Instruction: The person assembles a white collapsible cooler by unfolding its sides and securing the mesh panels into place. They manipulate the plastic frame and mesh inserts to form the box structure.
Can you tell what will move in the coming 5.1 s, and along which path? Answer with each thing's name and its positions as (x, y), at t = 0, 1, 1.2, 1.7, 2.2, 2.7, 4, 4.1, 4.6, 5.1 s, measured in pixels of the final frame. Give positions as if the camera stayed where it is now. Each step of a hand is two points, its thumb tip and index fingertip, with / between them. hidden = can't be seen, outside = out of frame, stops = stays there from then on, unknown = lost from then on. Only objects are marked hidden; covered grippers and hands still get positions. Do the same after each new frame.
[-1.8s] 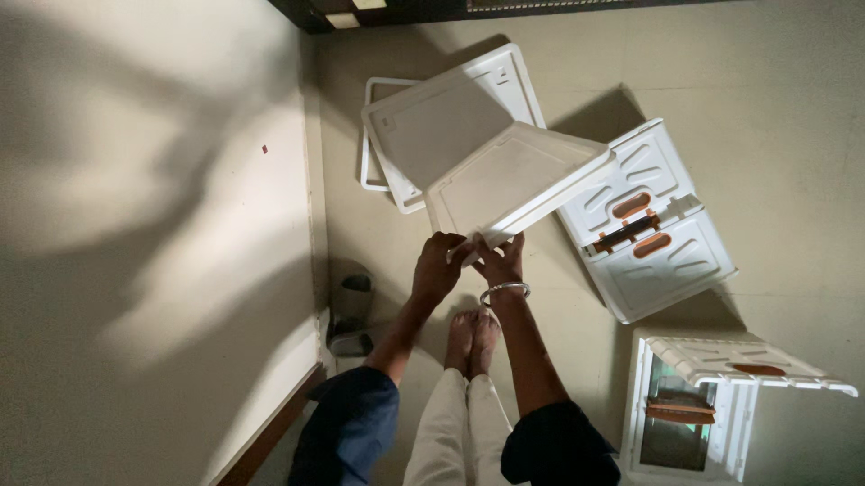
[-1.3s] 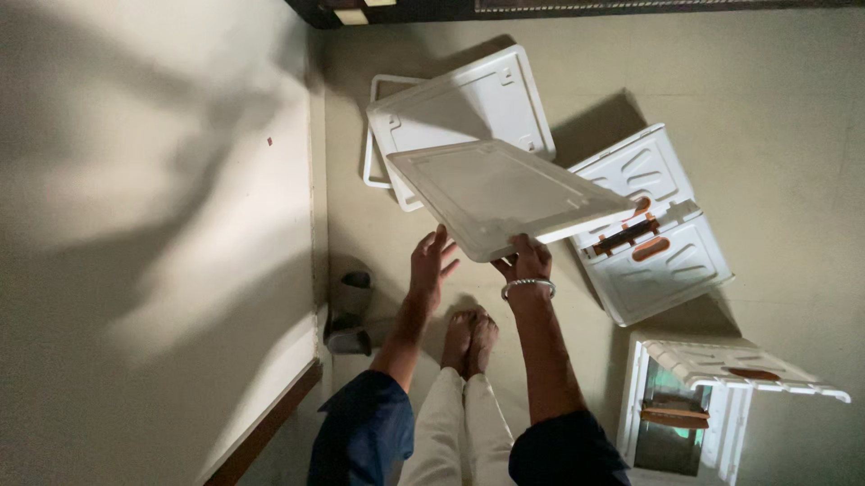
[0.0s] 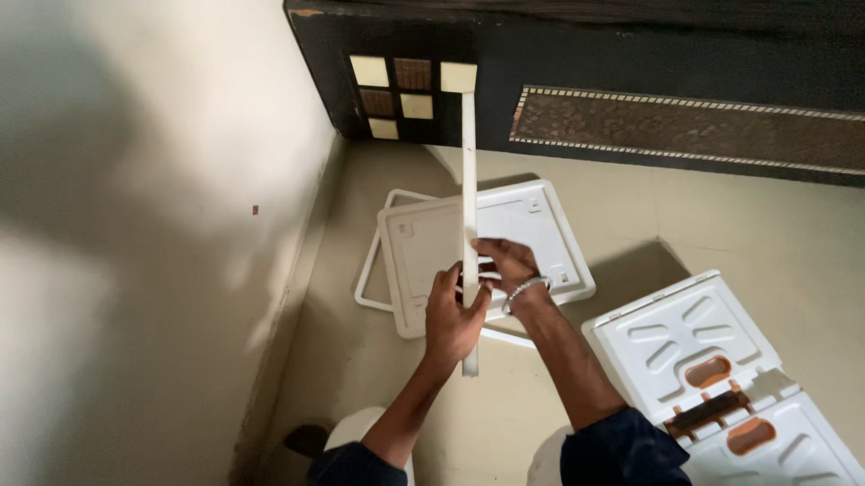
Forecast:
white plastic tray lid: (469, 229) (500, 244) (478, 238) (485, 240) (557, 209) (588, 192) (502, 216) (501, 213) stops
white rectangular plastic rim: (469, 232) (504, 247) (490, 252) (499, 254) (559, 224) (584, 203) (505, 214) stops
left hand: (489, 286)/(472, 262) (491, 279)/(481, 260) (466, 255)/(456, 237) (468, 265)/(446, 221) (491, 282)/(475, 247) (582, 127)/(553, 95) (475, 235)/(475, 212) (477, 235)/(480, 211) (479, 199)/(476, 200) (475, 202)/(475, 218)
right hand: (476, 244)/(475, 248) (500, 243)/(504, 258) (507, 248)/(525, 251) (533, 255)/(534, 239) (555, 220)/(544, 240) (523, 238)/(532, 261) (467, 282)/(475, 259) (469, 272)/(481, 251) (480, 248)/(478, 235) (477, 242)/(483, 238)

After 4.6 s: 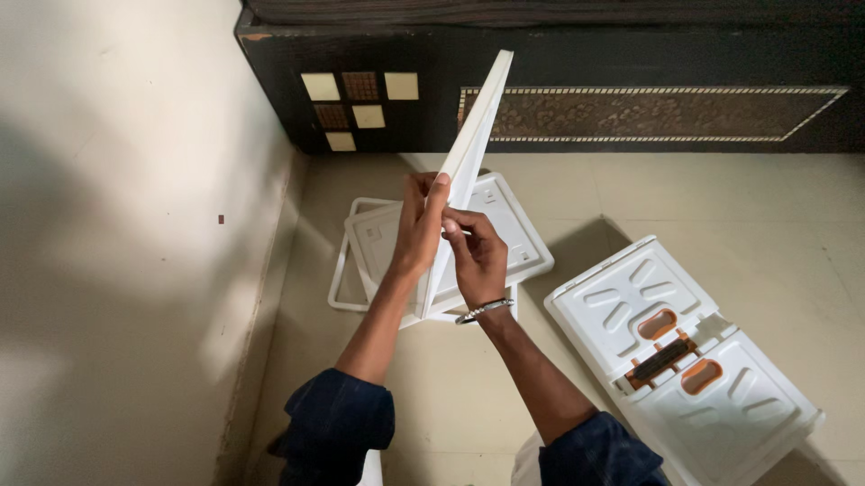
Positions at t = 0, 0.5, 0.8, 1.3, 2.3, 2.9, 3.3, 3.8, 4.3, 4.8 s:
white plastic tray lid: (459, 189) (462, 190) (432, 187) (475, 198) (518, 227) (487, 200) (473, 192) (451, 205) (436, 251) (436, 266)
white rectangular plastic rim: (464, 192) (467, 190) (452, 191) (497, 206) (541, 236) (543, 245) (545, 235) (611, 229) (627, 172) (575, 197)
left hand: (441, 179)/(441, 183) (440, 185)/(443, 201) (382, 176)/(391, 169) (444, 190)/(450, 199) (500, 232)/(472, 241) (486, 219)/(474, 198) (465, 198)/(458, 176) (450, 267)/(470, 233) (478, 331)/(495, 309) (487, 362)/(502, 338)
right hand: (448, 225)/(446, 213) (445, 219)/(450, 215) (459, 222)/(460, 215) (554, 196)/(504, 189) (587, 202)/(571, 218) (600, 217)/(587, 210) (625, 214)/(600, 213) (643, 197)/(633, 204) (564, 210)/(577, 203) (638, 240)/(630, 224)

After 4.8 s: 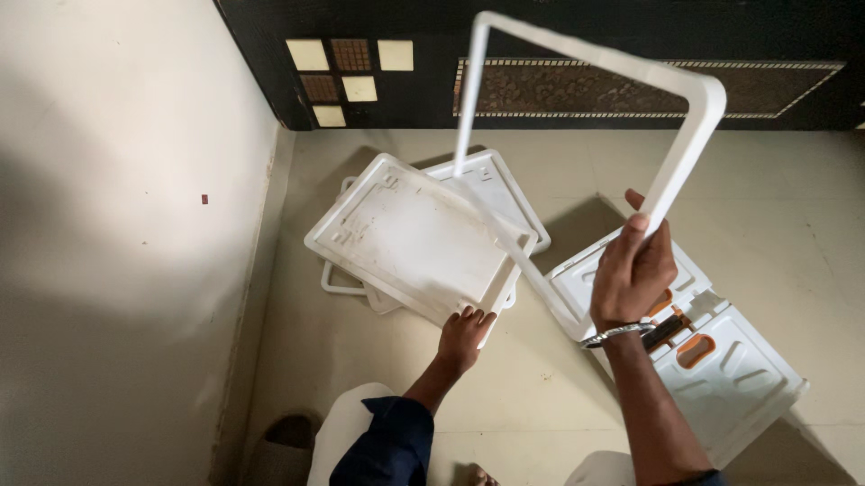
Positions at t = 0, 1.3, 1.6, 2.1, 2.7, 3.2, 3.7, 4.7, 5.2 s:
white rectangular plastic rim: (574, 169) (439, 242) (430, 241) (416, 239) (646, 316) stops
left hand: (477, 338)/(492, 314) (393, 283)/(383, 281) (393, 284)/(381, 283) (401, 295)/(394, 295) (399, 293)/(390, 281) (490, 265)/(497, 248) (649, 331)/(663, 313) outside outside
right hand: (642, 213)/(632, 196) (524, 231)/(533, 242) (517, 250)/(523, 256) (533, 248)/(532, 246) (562, 250)/(561, 255) (657, 282)/(650, 278) outside outside outside

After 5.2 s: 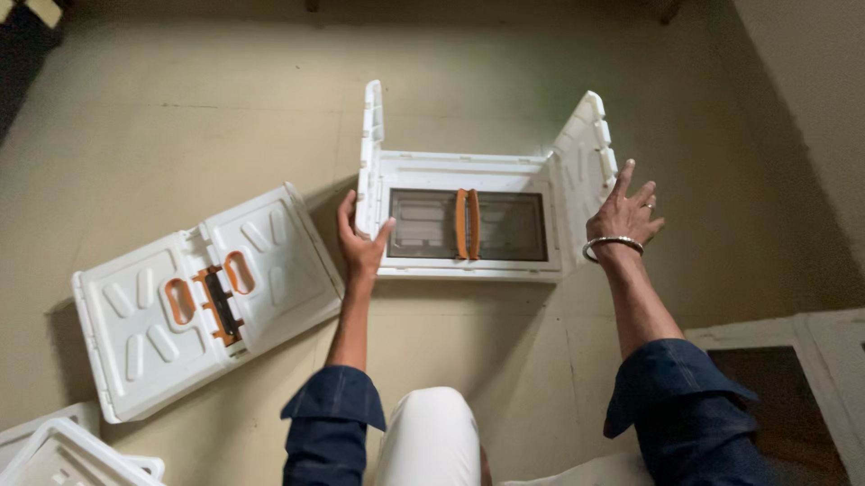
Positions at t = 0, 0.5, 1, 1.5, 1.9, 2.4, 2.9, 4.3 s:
white collapsible box with tinted doors: (470, 216) (472, 217) (473, 234) (469, 240) (466, 243) stops
left hand: (392, 222)/(354, 195) (392, 226)/(372, 202) (417, 276)/(398, 243) (338, 276)/(316, 250) (331, 274)/(308, 250) (333, 264)/(310, 240) (364, 253)/(368, 251) (460, 252)/(454, 255)
right hand: (610, 217)/(634, 162) (633, 238)/(634, 186) (586, 221)/(603, 200) (607, 232)/(611, 223) (583, 214)/(570, 184) (478, 272)/(496, 260) (471, 271)/(479, 262) (561, 227)/(575, 217)

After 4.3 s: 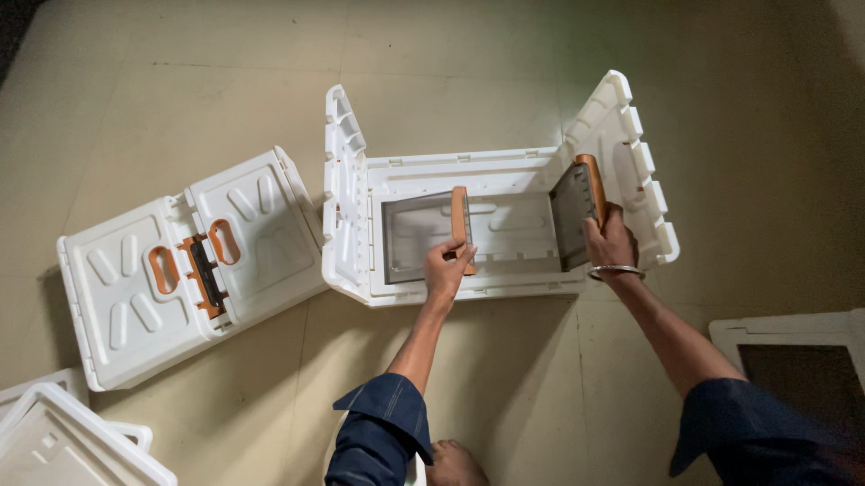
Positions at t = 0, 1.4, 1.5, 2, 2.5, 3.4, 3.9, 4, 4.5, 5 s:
white collapsible box with tinted doors: (476, 225) (483, 244) (483, 249) (484, 236) (479, 216) (480, 234) (477, 230) (478, 229) (483, 223) (486, 224)
left hand: (472, 246)/(465, 248) (414, 331)/(400, 332) (417, 326)/(404, 328) (412, 332)/(391, 340) (415, 338)/(399, 322) (444, 343)/(418, 303) (440, 317)/(431, 293) (438, 311)/(432, 291) (439, 255)/(442, 249) (439, 253)/(458, 232)
right hand: (587, 220)/(604, 208) (566, 313)/(584, 305) (575, 314)/(587, 309) (574, 335)/(589, 338) (532, 323)/(551, 311) (522, 321)/(523, 296) (500, 308)/(502, 277) (497, 302)/(510, 277) (490, 272)/(520, 225) (487, 263)/(515, 235)

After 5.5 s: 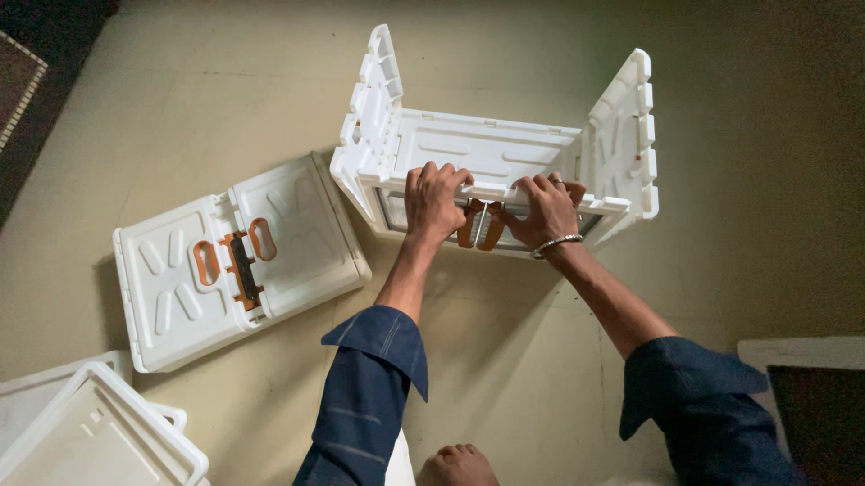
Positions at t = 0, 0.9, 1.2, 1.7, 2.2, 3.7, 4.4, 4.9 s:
left hand: (463, 204)/(468, 184) (475, 206)/(473, 182) (477, 206)/(472, 181) (457, 204)/(468, 179) (464, 215)/(467, 183) (482, 212)/(471, 179) (452, 195)/(469, 178) (458, 210)/(469, 169)
right hand: (495, 212)/(516, 189) (494, 211)/(526, 191) (495, 210)/(526, 187) (511, 221)/(516, 181) (493, 223)/(519, 184) (490, 217)/(521, 180) (496, 206)/(520, 182) (500, 218)/(520, 177)

